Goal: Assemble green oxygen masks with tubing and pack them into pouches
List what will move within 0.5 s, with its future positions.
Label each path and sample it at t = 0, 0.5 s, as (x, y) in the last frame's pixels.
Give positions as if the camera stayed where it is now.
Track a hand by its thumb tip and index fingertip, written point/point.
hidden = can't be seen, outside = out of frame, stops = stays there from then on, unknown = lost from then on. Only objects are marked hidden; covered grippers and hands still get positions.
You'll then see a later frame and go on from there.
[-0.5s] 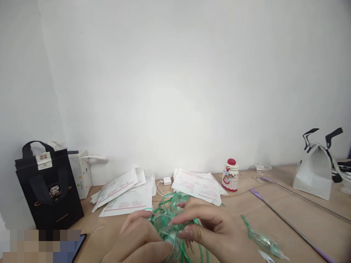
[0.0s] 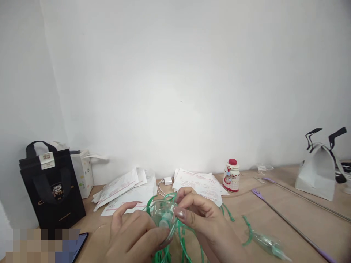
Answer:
right hand: (177, 211)/(182, 214) (180, 198)/(175, 189)

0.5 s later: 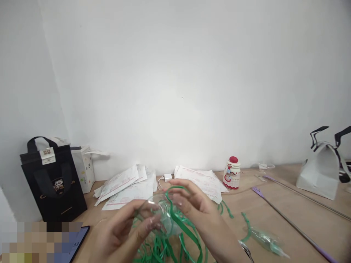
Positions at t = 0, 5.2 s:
right hand: (178, 195)/(173, 186) (153, 201)/(154, 196)

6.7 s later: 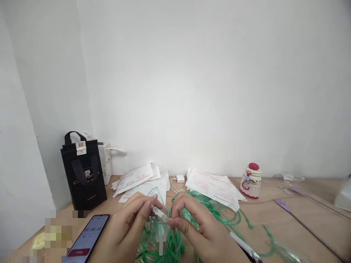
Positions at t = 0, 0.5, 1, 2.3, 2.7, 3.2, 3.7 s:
clear oxygen mask with green strap: (158, 221) (155, 214) (170, 210) (175, 215) (172, 230) (174, 221) (180, 221)
metal nose clip strip: (161, 215) (163, 210) (187, 199) (178, 203) (179, 222) (176, 209) (180, 207)
left hand: (156, 203)/(161, 215) (158, 198)/(158, 210) (173, 211)/(159, 190) (180, 208)/(172, 207) (168, 207)/(167, 216) (165, 198)/(163, 208) (171, 200)/(164, 213)
right hand: (173, 215)/(176, 223) (167, 208)/(170, 221) (200, 192)/(200, 210) (186, 197)/(188, 215) (187, 186)/(175, 197) (197, 198)/(189, 215) (196, 195)/(194, 215)

